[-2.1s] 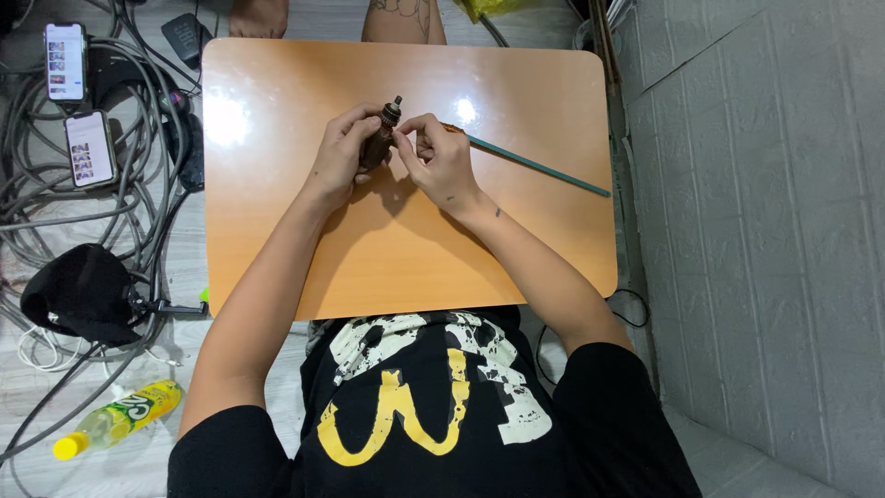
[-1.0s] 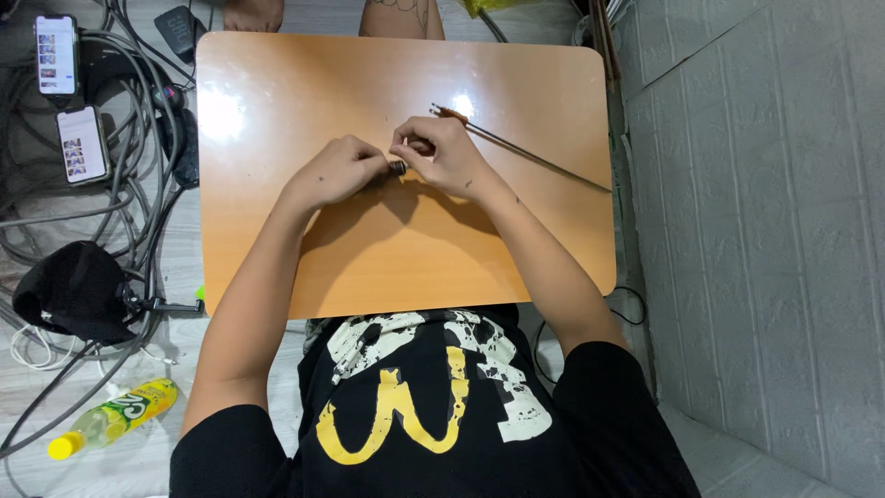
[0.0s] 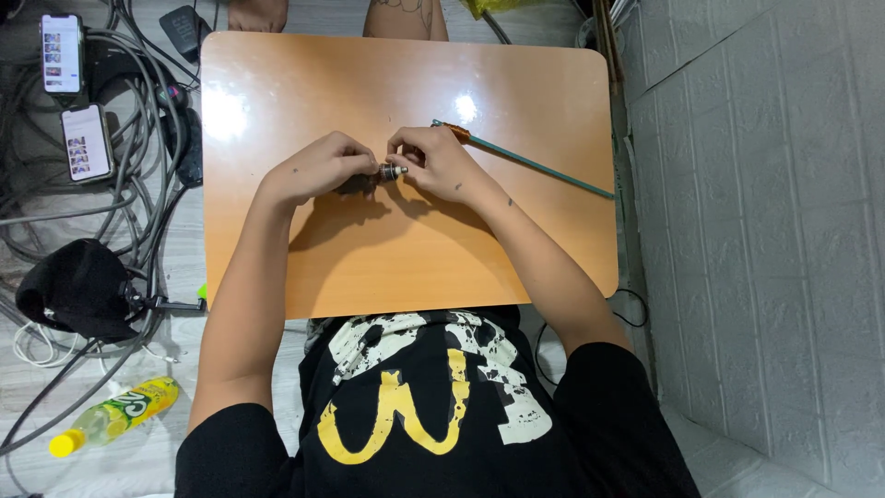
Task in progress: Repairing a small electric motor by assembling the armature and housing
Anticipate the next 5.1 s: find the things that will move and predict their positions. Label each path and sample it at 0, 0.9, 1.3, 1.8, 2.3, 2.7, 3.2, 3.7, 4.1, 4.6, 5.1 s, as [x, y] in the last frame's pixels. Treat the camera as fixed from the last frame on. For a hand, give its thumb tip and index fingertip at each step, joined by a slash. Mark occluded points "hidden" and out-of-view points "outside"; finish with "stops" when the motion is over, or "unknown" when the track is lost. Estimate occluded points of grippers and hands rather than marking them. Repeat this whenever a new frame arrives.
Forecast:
motor armature with copper windings: [364, 180] [356, 166] [352, 151] [363, 170] [363, 158] [359, 142] [357, 144] [376, 183] [356, 137] [342, 123] [265, 93]
teal blade wrapped with copper wire: [523, 159] [508, 178] [516, 177] [516, 176] [510, 168] [510, 173] [507, 195] [517, 200] [506, 195] [504, 192] [514, 185]
left hand: [366, 170]/[366, 189] [367, 147]/[375, 147] [366, 130]/[370, 139] [363, 168]/[374, 147] [381, 170]/[384, 145] [369, 141]/[373, 116] [376, 161]/[370, 134] [390, 203]/[382, 169] [380, 144]/[377, 127] [354, 128]/[361, 134] [269, 81]/[277, 79]
right hand: [394, 158]/[390, 156] [382, 166]/[382, 165] [385, 163]/[382, 159] [396, 150]/[387, 148] [390, 150]/[388, 152] [390, 150]/[388, 152] [393, 144]/[396, 145] [395, 141]/[395, 140] [392, 157]/[394, 156] [396, 144]/[396, 143] [405, 148]/[398, 129]

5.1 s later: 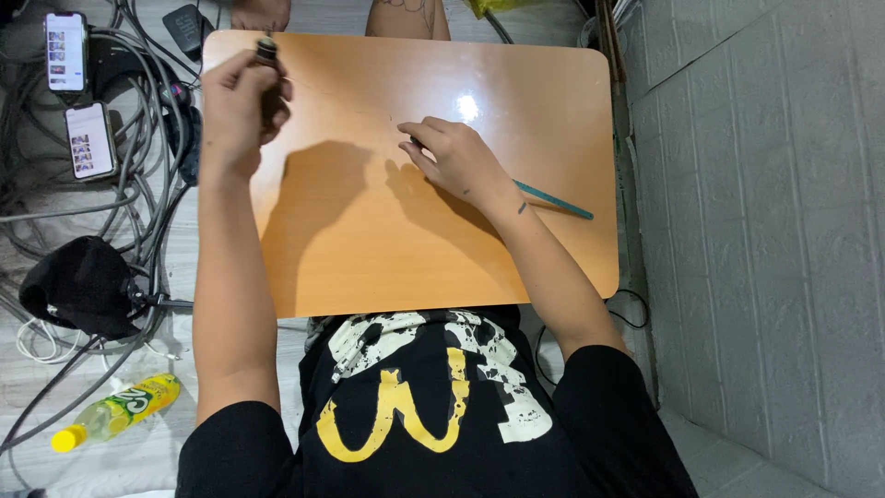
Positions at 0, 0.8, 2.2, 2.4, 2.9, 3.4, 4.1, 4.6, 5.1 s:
motor armature with copper windings: [268, 91] [141, 82] [117, 82] [65, 86] [5, 132] [48, 76] [323, 14] [375, 104] [310, 48]
teal blade wrapped with copper wire: [516, 184] [480, 149] [508, 159] [522, 155] [588, 152] stops
left hand: [273, 79]/[280, 77] [140, 67]/[154, 68] [112, 63]/[127, 71] [43, 65]/[64, 68] outside/[5, 110] [33, 50]/[45, 49] [336, 31]/[304, 34] [383, 136]/[343, 119] [350, 85]/[276, 74]
right hand: [408, 146]/[400, 127] [411, 144]/[409, 132] [444, 134]/[453, 132] [470, 115]/[471, 123] [525, 98]/[522, 101] [544, 134]/[547, 87] [365, 39]/[384, 52] [400, 55]/[406, 66] [370, 80]/[376, 88]

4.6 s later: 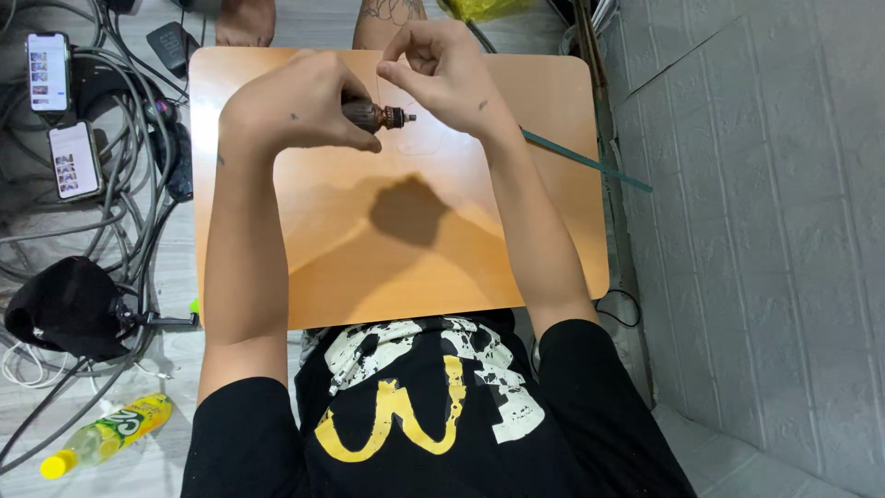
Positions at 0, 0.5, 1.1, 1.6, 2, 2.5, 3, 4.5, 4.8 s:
motor armature with copper windings: [362, 115] [296, 62] [324, 79] [308, 98] [343, 88] [307, 88] [337, 90] [322, 113] [337, 102]
teal blade wrapped with copper wire: [567, 154] [567, 154] [567, 154] [567, 154] [567, 154] [567, 154] [567, 154] [540, 163] [491, 159]
left hand: [372, 145]/[331, 130] [338, 97]/[264, 88] [369, 107]/[288, 98] [344, 138]/[313, 123] [373, 118]/[310, 112] [344, 125]/[319, 111] [363, 123]/[304, 115] [353, 153]/[322, 136] [365, 136]/[308, 123]
right hand: [386, 67]/[392, 77] [357, 92]/[363, 98] [363, 106]/[370, 114] [353, 101]/[351, 102] [382, 90]/[383, 99] [359, 98]/[368, 104] [375, 101]/[376, 108] [357, 81]/[361, 91] [374, 85]/[381, 95]

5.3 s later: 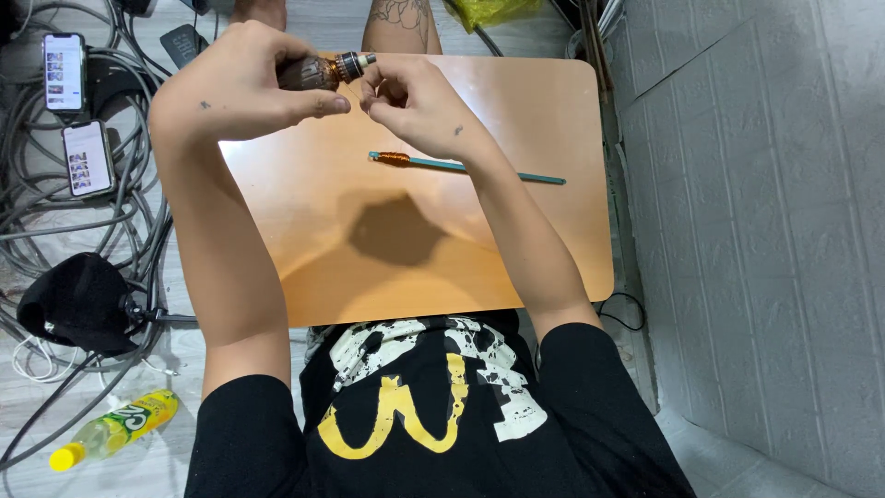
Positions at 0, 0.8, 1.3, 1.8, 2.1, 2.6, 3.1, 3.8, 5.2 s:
motor armature with copper windings: [308, 73] [334, 87] [318, 58] [315, 42] [325, 58] [319, 60] [324, 58] [345, 127] [359, 108]
teal blade wrapped with copper wire: [466, 167] [526, 170] [489, 178] [485, 170] [484, 175] [484, 171] [484, 165] [481, 151] [552, 201]
left hand: [345, 104]/[296, 109] [364, 116]/[311, 119] [357, 81]/[310, 97] [356, 62]/[325, 81] [352, 78]/[344, 76] [354, 101]/[327, 85] [346, 73]/[341, 76] [367, 159]/[312, 138] [379, 132]/[357, 147]
right hand: [375, 107]/[372, 110] [383, 92]/[386, 99] [367, 89]/[371, 97] [370, 76]/[383, 79] [370, 68]/[363, 64] [377, 75]/[390, 76] [373, 68]/[356, 64] [377, 84]/[384, 96] [392, 88]/[396, 95]

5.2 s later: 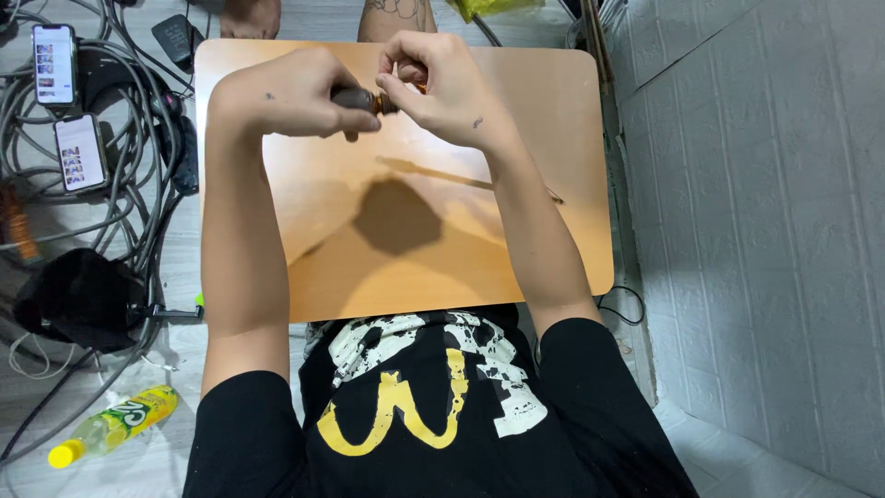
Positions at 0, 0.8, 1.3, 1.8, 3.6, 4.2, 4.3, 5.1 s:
motor armature with copper windings: [354, 100] [328, 38] [320, 23] [148, 26] [50, 108] [311, 33] [317, 31] [327, 22]
teal blade wrapped with copper wire: [552, 195] [475, 175] [441, 166] [473, 139] [538, 134] [542, 150] stops
left hand: [374, 125]/[352, 140] [343, 50]/[329, 65] [330, 35]/[307, 34] outside/[161, 11] [41, 74]/[59, 72] [320, 44]/[300, 46] [332, 44]/[316, 38] [357, 42]/[345, 29]
right hand: [387, 79]/[391, 86] [380, 72]/[381, 80] [366, 131]/[378, 94] [419, 124]/[425, 144] [495, 115]/[501, 100] [364, 77]/[366, 56] [363, 56]/[372, 52] [390, 40]/[398, 50]

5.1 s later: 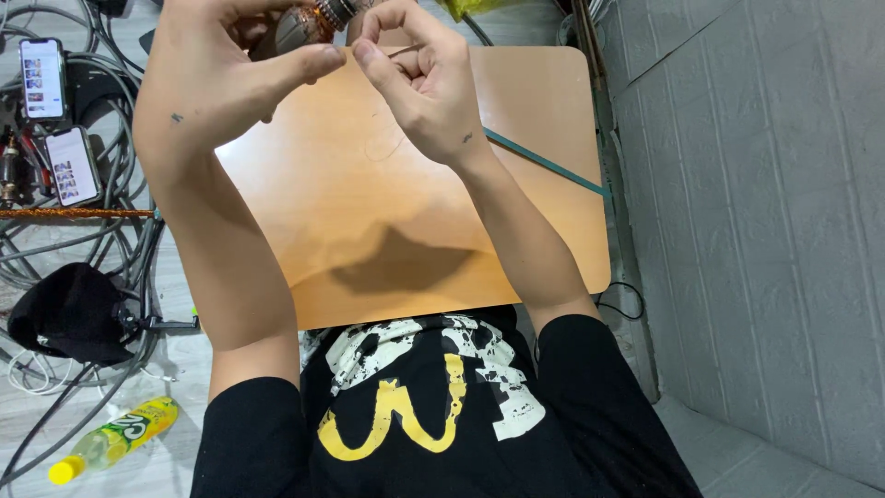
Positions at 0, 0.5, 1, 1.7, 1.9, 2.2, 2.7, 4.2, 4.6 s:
motor armature with copper windings: [297, 29] [302, 18] [299, 37] [301, 48] [299, 45] [293, 73] [323, 83] [307, 91] [326, 61]
teal blade wrapped with copper wire: [527, 154] [527, 154] [527, 154] [527, 154] [527, 154] [527, 154] [527, 154] [515, 182] [493, 157]
left hand: [330, 48]/[317, 35] [330, 41]/[297, 33] [332, 60]/[321, 9] [337, 79]/[311, 31] [328, 62]/[328, 35] [331, 104]/[323, 71] [350, 107]/[303, 110] [337, 121]/[317, 111] [361, 86]/[335, 91]
right hand: [361, 45]/[371, 56] [360, 48]/[366, 52] [362, 48]/[371, 53] [363, 58]/[365, 50] [357, 56]/[360, 47] [369, 67]/[362, 59] [367, 70]/[376, 76] [357, 75]/[368, 83] [366, 70]/[380, 78]

